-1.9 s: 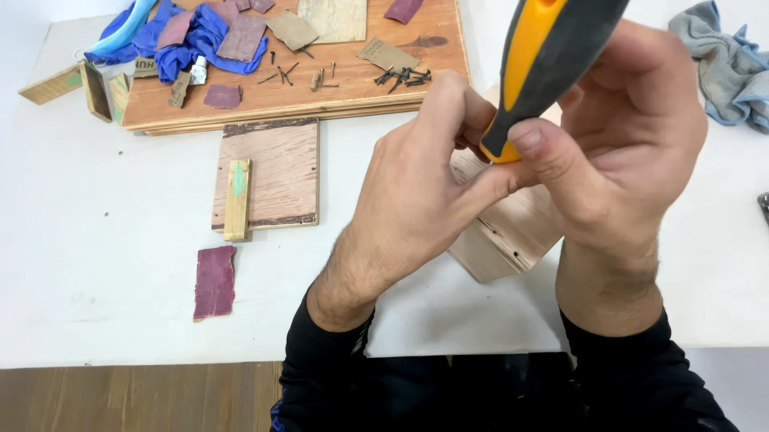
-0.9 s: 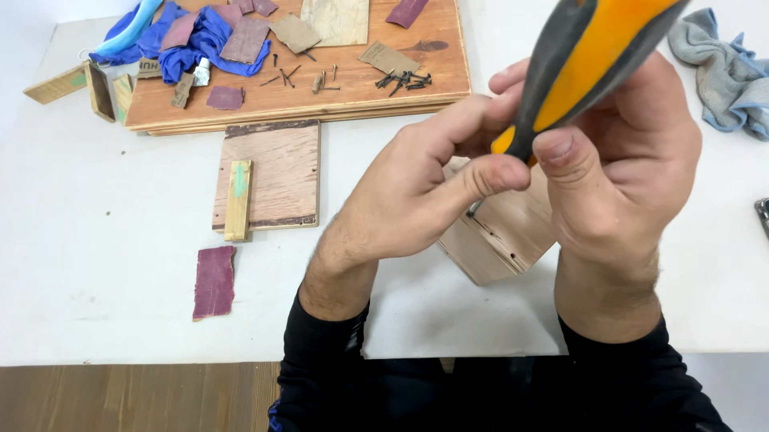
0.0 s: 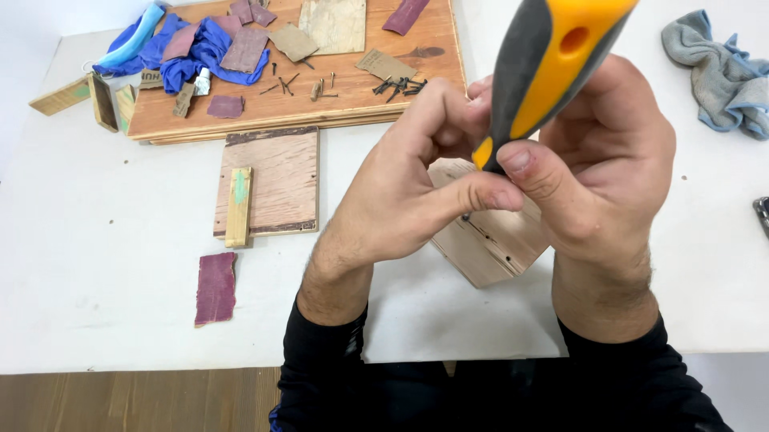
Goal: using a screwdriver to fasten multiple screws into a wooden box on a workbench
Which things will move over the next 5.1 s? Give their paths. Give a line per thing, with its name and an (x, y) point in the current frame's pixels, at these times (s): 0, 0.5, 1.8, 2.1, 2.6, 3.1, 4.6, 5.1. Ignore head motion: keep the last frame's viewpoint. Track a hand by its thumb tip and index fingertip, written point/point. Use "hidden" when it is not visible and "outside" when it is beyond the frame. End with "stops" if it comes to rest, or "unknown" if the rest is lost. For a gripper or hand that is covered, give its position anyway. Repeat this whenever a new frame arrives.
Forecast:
orange and black screwdriver: (529, 101) (532, 99) (515, 110) (532, 106) (545, 107) (530, 103) (546, 106) (539, 106)
left hand: (514, 190)/(472, 142) (483, 161)/(519, 107) (506, 195)/(479, 159) (502, 167)/(531, 134) (515, 197)/(492, 140) (503, 164)/(514, 149) (489, 150)/(541, 106) (511, 203)/(492, 146)
right hand: (511, 150)/(537, 68) (510, 142)/(551, 60) (510, 157)/(540, 77) (519, 153)/(544, 88) (522, 153)/(553, 54) (517, 147)/(544, 81) (538, 145)/(563, 81) (542, 142)/(570, 73)

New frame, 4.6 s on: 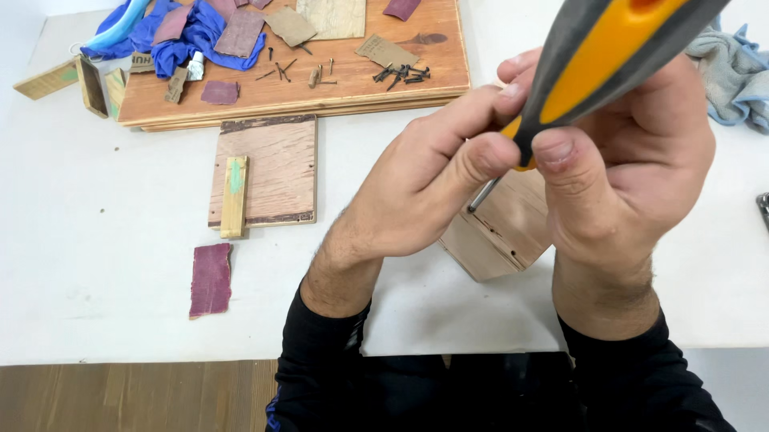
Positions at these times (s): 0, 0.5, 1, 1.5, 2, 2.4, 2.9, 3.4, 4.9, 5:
orange and black screwdriver: (560, 95) (553, 94) (556, 89) (576, 90) (553, 95) (576, 96) (584, 95) (580, 99) stops
left hand: (499, 141)/(551, 96) (524, 197)/(501, 137) (478, 139)/(559, 73) (527, 147)/(556, 84) (521, 194)/(486, 140) (521, 185)/(515, 123) (518, 155)/(558, 102) (539, 182)/(525, 110) (470, 199)/(466, 199) (481, 212)/(467, 196)
right hand: (551, 136)/(578, 69) (555, 134)/(585, 60) (560, 126)/(602, 37) (562, 129)/(594, 60) (541, 145)/(588, 52) (569, 133)/(582, 55) (562, 129)/(588, 23) (562, 140)/(570, 41) (531, 142)/(553, 72) (522, 144)/(558, 43)

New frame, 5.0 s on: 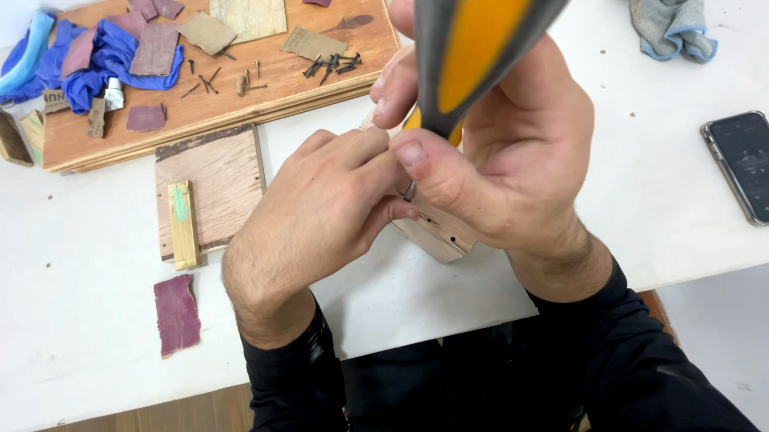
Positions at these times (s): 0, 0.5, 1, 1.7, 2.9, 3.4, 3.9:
orange and black screwdriver: (451, 88) (457, 93) (472, 97) (515, 120) (584, 136) (601, 86) (551, 101)
left hand: (413, 205)/(394, 192) (413, 201)/(394, 191) (422, 199)/(407, 183) (425, 205)/(398, 195) (426, 210)/(395, 202) (311, 63)/(305, 77) (296, 71)/(302, 86)
right hand: (404, 143)/(419, 26) (405, 145)/(414, 21) (403, 150)/(390, 38) (421, 162)/(397, 76) (449, 128)/(430, 44) (681, 35)/outside (572, 66)/(488, 43)

